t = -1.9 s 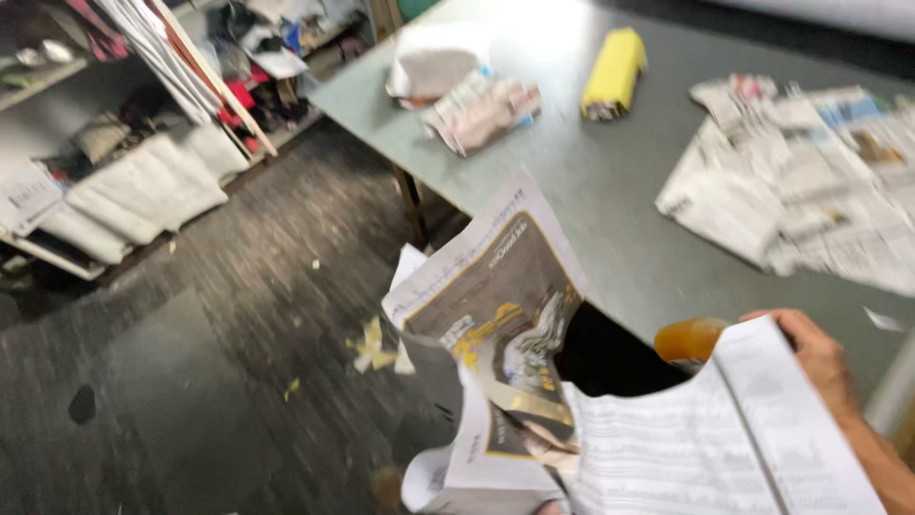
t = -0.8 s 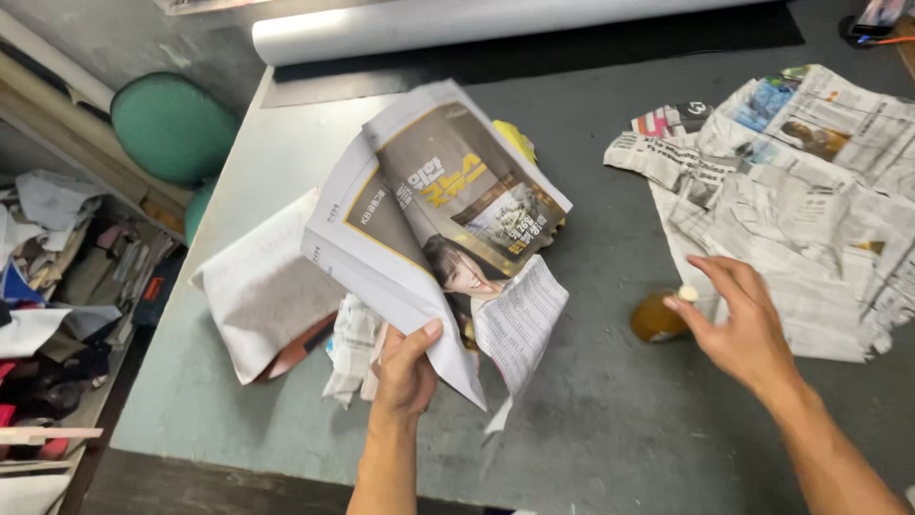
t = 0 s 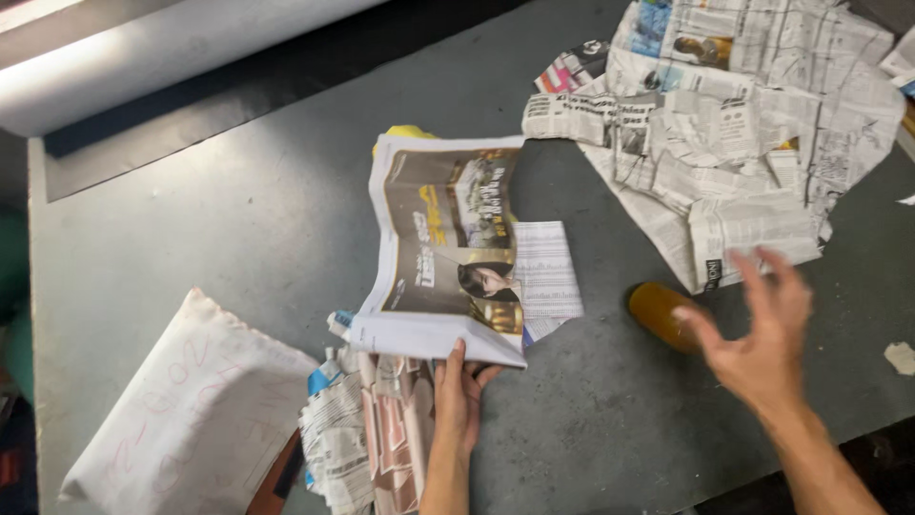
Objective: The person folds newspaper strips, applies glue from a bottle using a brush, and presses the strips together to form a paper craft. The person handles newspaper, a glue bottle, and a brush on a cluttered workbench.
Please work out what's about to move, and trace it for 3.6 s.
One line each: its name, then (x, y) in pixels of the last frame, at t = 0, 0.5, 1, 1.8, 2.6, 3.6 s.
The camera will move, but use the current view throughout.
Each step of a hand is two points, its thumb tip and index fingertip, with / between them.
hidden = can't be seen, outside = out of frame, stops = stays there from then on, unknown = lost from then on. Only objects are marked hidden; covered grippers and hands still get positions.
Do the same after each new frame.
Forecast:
cut newspaper sheet with brown advertisement: (460, 255) (463, 267) (470, 252) (546, 306) (583, 325) (610, 326)
glass bottle of amber glue: (666, 315) (699, 352) (912, 273) outside stops
left hand: (460, 344)/(472, 337) (644, 378)/(611, 352) (582, 307)/(572, 249) (653, 357)/(605, 330) (624, 368)/(651, 334) (640, 360)/(618, 326)
right hand: (682, 321)/(716, 269) (653, 366)/(673, 309) (910, 293)/(911, 256) (670, 318)/(621, 307) (767, 355)/(760, 347) (766, 388)/(752, 343)

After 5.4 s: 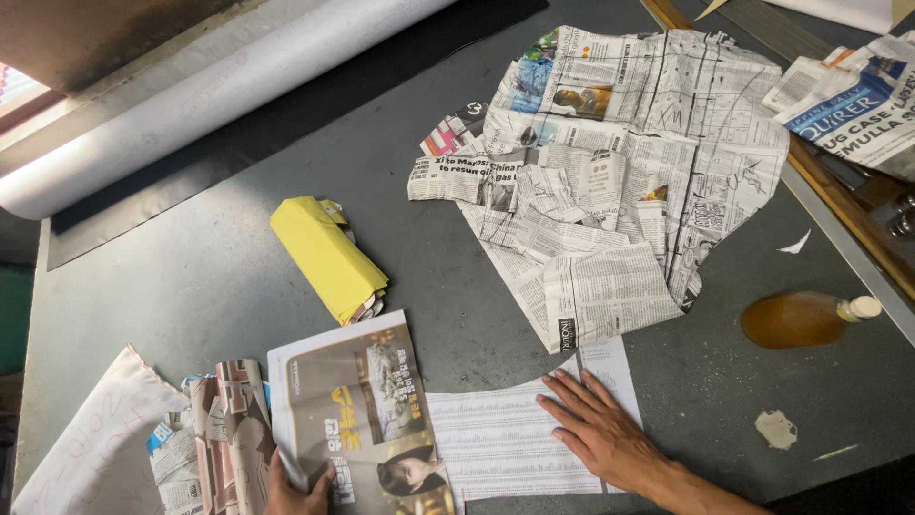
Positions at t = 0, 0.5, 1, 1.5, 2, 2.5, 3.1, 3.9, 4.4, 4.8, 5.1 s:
small rectangular newspaper strip: (565, 215) (565, 215) (565, 215) (566, 214) (580, 308) (541, 416) (598, 439) (610, 423) (614, 430) stops
left hand: (333, 466)/(279, 440) (395, 450)/(360, 430) (541, 455)/(518, 413) (534, 459)/(515, 415) (537, 396)/(491, 349) (517, 420)/(517, 415) (553, 426)/(546, 420) (541, 421)/(547, 424) (551, 432)/(545, 424) (558, 441)/(550, 415) (570, 456)/(548, 413)
right hand: (556, 435)/(541, 396) (563, 433)/(550, 396) (574, 246)/(571, 225) (582, 220)/(587, 208) (585, 302)/(578, 292) (595, 428)/(589, 423) (635, 439)/(630, 439) (668, 428)/(669, 434) (673, 439)/(678, 439) stops

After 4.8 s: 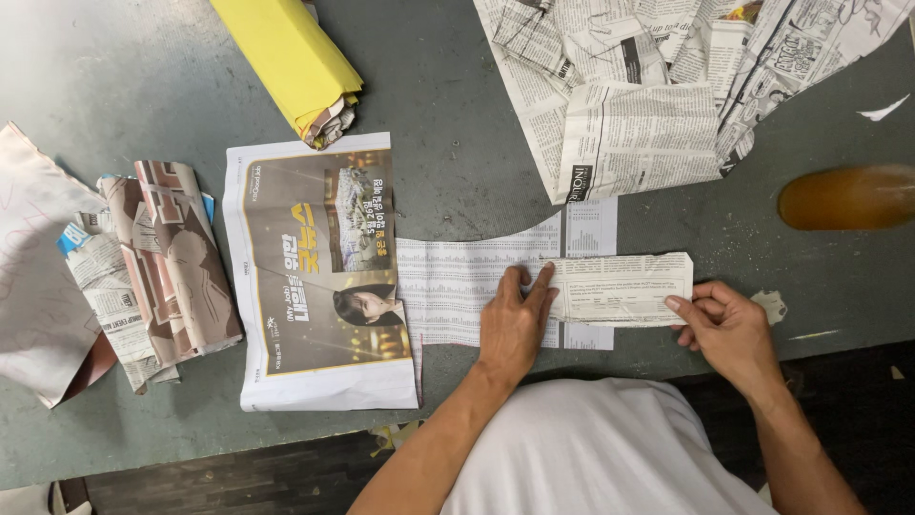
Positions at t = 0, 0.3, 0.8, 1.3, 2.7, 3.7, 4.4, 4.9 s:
small rectangular newspaper strip: (618, 289) (618, 286) (618, 284) (620, 285) (625, 281) (632, 276) (622, 289) (618, 290)
left hand: (553, 293)/(548, 267) (563, 309)/(547, 265) (563, 319)/(547, 263) (565, 324)/(543, 262) (571, 320)/(549, 259) (587, 321)/(546, 260) (566, 302)/(546, 255) (564, 302)/(543, 256)
right hand: (672, 303)/(675, 303) (672, 300)/(678, 301) (676, 300)/(685, 300) (680, 301)/(687, 299) (674, 272)/(686, 256) (692, 241)/(687, 235) (678, 269)/(673, 248) (680, 266)/(676, 255)

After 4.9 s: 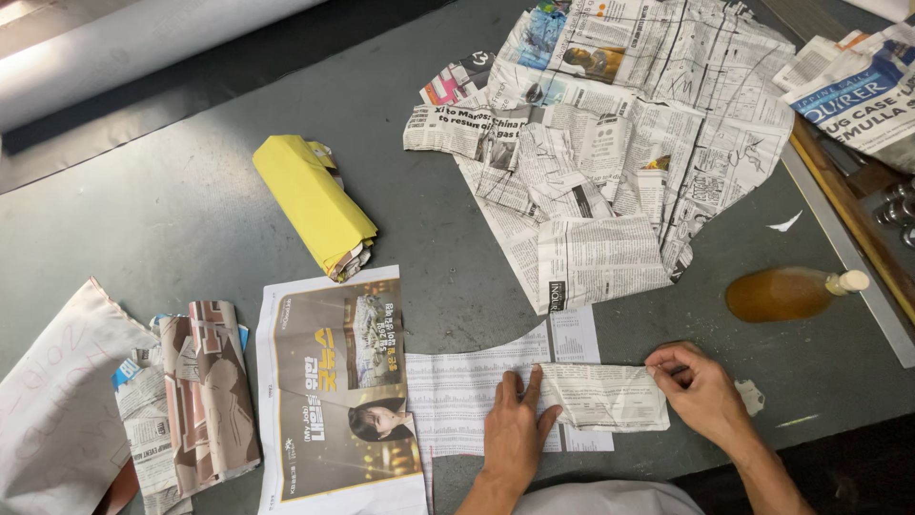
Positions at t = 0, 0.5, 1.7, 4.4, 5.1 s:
right hand: (656, 375)/(651, 366) (653, 369)/(650, 362) (786, 306)/(841, 265) unknown

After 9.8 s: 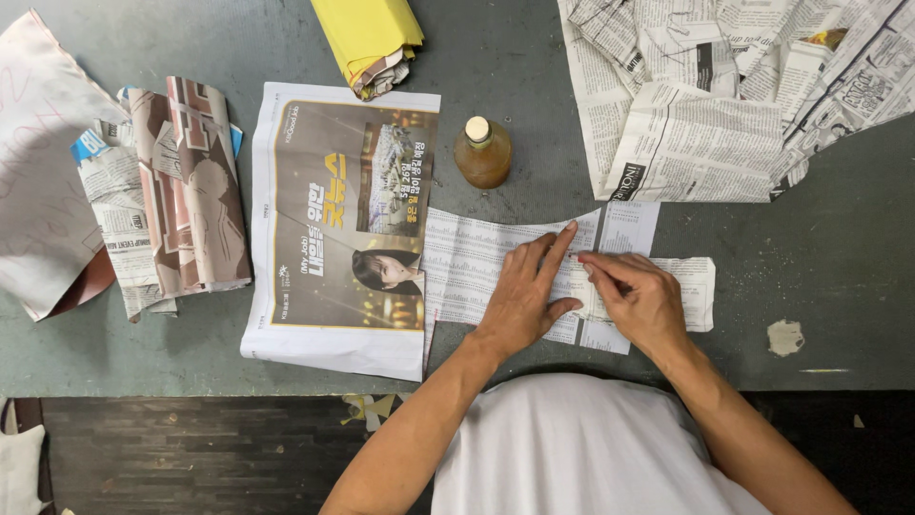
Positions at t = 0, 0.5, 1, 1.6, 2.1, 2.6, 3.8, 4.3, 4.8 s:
glass bottle of amber glue: (483, 152) (483, 152) (483, 152) (483, 152) (483, 152) (483, 152) (535, 169) (548, 201) (552, 218)
small rectangular newspaper strip: (642, 292) (642, 292) (642, 292) (642, 292) (655, 274) (655, 273) (773, 302) stops
small red pen: (583, 257) (583, 265) (585, 258) (598, 283) (621, 244) (631, 247) (745, 199) (791, 202) (791, 202)
left hand: (580, 309)/(570, 228) (580, 309)/(570, 226) (580, 309)/(570, 227) (586, 291)/(577, 210) (590, 294)/(582, 221) (539, 263)/(532, 225) (529, 186)/(527, 118) (508, 206)/(568, 167) (521, 233)/(576, 184)
right hand: (590, 273)/(583, 255) (588, 272)/(583, 258) (589, 268)/(584, 256) (593, 275)/(588, 267) (623, 274)/(609, 244) (616, 288)/(621, 251) (674, 245)/(687, 204) (608, 231)/(616, 192) (615, 236)/(625, 212)

